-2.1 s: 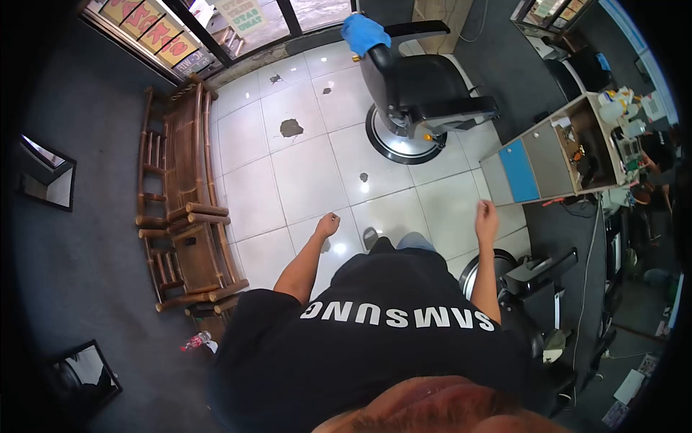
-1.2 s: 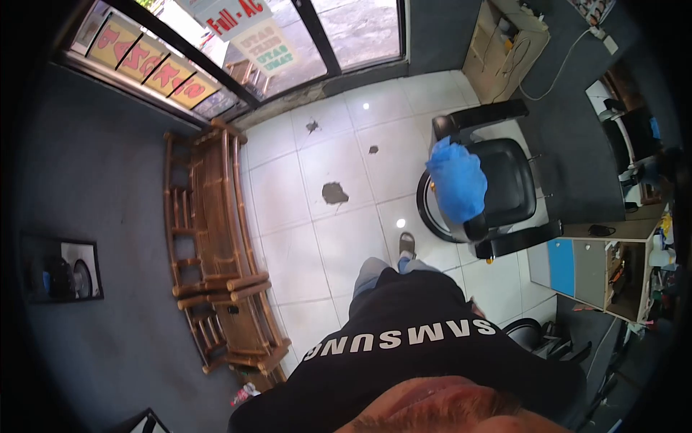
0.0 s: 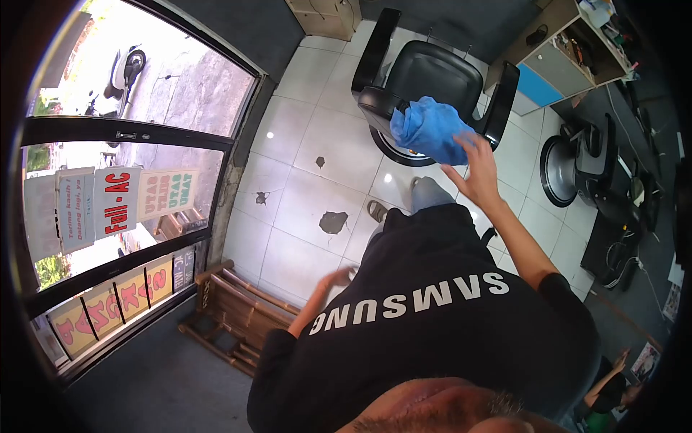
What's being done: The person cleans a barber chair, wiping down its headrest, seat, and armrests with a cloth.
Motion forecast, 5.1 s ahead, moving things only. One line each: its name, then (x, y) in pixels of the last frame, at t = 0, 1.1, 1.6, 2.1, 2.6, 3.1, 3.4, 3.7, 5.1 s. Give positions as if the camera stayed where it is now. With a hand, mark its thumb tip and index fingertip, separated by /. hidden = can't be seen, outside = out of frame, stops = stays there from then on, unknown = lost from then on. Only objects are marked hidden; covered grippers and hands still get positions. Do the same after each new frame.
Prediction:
blue cloth: (430, 129) (488, 137) (426, 122) (390, 99) (425, 107) (424, 113) (463, 127) (518, 166) (501, 83)
left hand: (357, 277)/(353, 263) (376, 74)/(380, 75) (390, 84)/(385, 84) (382, 76)/(371, 73) (374, 77)/(357, 70) (372, 79)/(360, 74) (376, 77)/(367, 72) (376, 77)/(368, 73) (453, 98)/(445, 96)
right hand: (445, 167)/(455, 142) (506, 128)/(489, 133) (427, 113)/(424, 121) (391, 87)/(388, 97) (445, 106)/(433, 111) (408, 118)/(400, 100) (467, 148)/(464, 123) (529, 150)/(514, 154) (506, 90)/(498, 78)

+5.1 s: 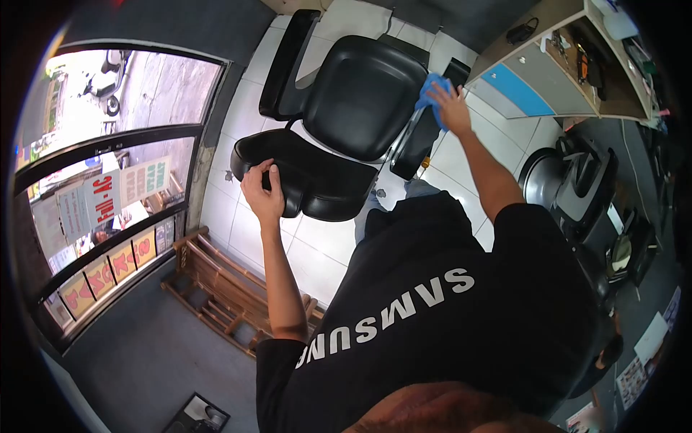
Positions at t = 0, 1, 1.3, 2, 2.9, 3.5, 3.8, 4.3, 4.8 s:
blue cloth: (435, 97) (413, 86) (432, 104) (452, 62) (270, 153) (349, 174) (378, 168) (292, 180) (316, 155)
black padded headrest: (281, 198) (281, 198) (281, 198) (281, 198) (281, 198) (281, 198) (273, 190) (270, 190) (260, 199)
left hand: (275, 166)/(272, 162) (264, 169)/(267, 169) (264, 169)/(267, 168) (262, 166)/(268, 167) (239, 183)/(224, 184) (239, 182)/(229, 184) (247, 183)/(253, 188) (253, 192)/(270, 179) (242, 205)/(256, 187)
right hand: (440, 108)/(427, 92) (416, 83)/(419, 86) (410, 113)/(418, 109) (442, 75)/(447, 68) (265, 141)/(265, 148) (349, 157)/(344, 164) (375, 153)/(367, 155) (307, 192)/(308, 179) (312, 142)/(312, 140)

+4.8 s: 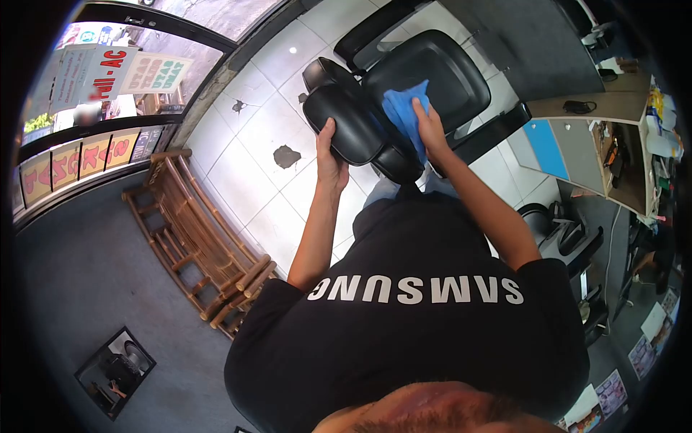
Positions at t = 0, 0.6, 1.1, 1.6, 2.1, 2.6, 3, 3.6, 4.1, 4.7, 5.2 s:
blue cloth: (405, 113) (377, 126) (357, 212) (373, 96) (373, 105) (367, 101) (378, 137) (418, 171) (389, 114) (373, 69) (357, 139)
black padded headrest: (342, 124) (345, 98) (335, 103) (349, 128) (342, 129) (342, 128) (342, 114) (340, 113) (348, 118) (351, 119) (340, 114)
left hand: (325, 119)/(338, 111) (312, 88)/(333, 88) (308, 93)/(326, 92) (325, 125)/(337, 116) (325, 128)/(336, 118) (325, 125)/(332, 115) (316, 104)/(332, 102) (323, 106)/(333, 104) (331, 110)/(339, 108) (317, 117)/(338, 109) (316, 122)/(349, 112)
right hand: (413, 99)/(404, 98) (390, 134)/(379, 125) (368, 196)/(365, 193) (373, 86)/(363, 91) (378, 93)/(368, 103) (376, 112)/(368, 106) (382, 149)/(379, 144) (442, 177)/(436, 176) (397, 130)/(400, 143) (379, 81)/(373, 87) (378, 155)/(369, 149)

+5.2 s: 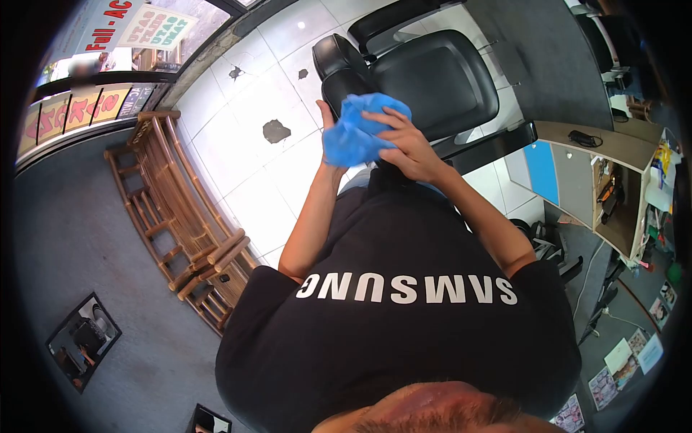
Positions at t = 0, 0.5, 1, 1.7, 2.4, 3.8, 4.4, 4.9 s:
blue cloth: (362, 130) (370, 35) (366, 149) (318, 55) (381, 91) (396, 104) (410, 131) (406, 141)
left hand: (318, 103)/(356, 98) (314, 102)/(345, 91) (314, 101)/(352, 97) (319, 104)/(347, 93) (318, 103)/(350, 94) (315, 103)/(344, 93) stops
right hand: (382, 152)/(373, 143) (376, 59)/(372, 57) (389, 175)/(380, 170) (324, 63)/(316, 53) (384, 100)/(378, 96) (390, 93)/(385, 80) (402, 116)/(395, 111) (411, 150)/(408, 136)

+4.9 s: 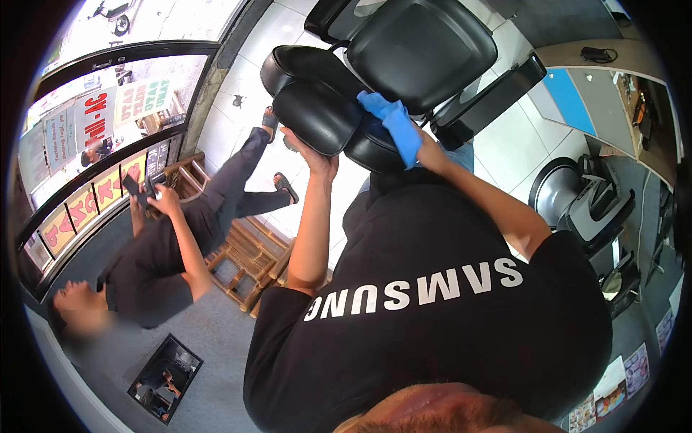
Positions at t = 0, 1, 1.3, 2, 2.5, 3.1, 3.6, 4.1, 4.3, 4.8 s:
blue cloth: (395, 124) (369, 86) (373, 85) (294, 75) (262, 85) (310, 52) (390, 94) (346, 57) (382, 96) (397, 100)
right hand: (402, 133)/(397, 117) (358, 81)/(350, 77) (355, 73)/(353, 74) (321, 56)/(308, 62) (259, 80)/(257, 75) (321, 50)/(315, 48) (393, 94)/(387, 94) (347, 62)/(348, 65) (380, 95)/(382, 103) (405, 103)/(406, 112)

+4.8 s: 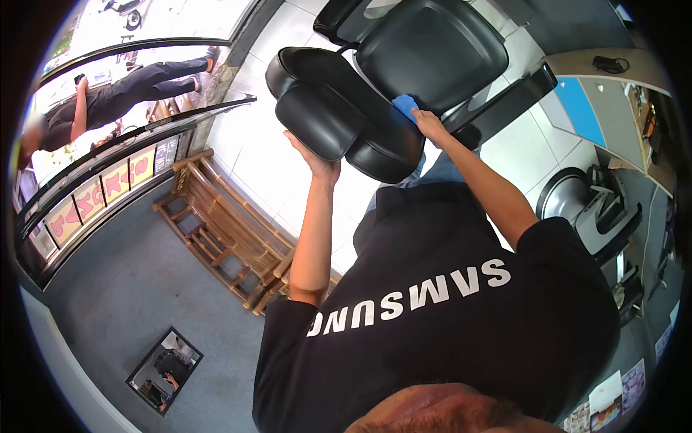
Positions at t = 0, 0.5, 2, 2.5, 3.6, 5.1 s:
blue cloth: (405, 106) (384, 104) (537, 95) (453, 129) (467, 115) (537, 100)
left hand: (282, 135)/(310, 109) (283, 135)/(311, 107) (282, 136)/(308, 109) (282, 135)/(306, 107) (334, 113)/(294, 138) (335, 110)/(301, 134)
right hand: (413, 109)/(415, 118) (402, 116)/(396, 125) (556, 94)/(547, 105) (442, 150)/(444, 147) (481, 113)/(479, 109) (542, 76)/(530, 76)

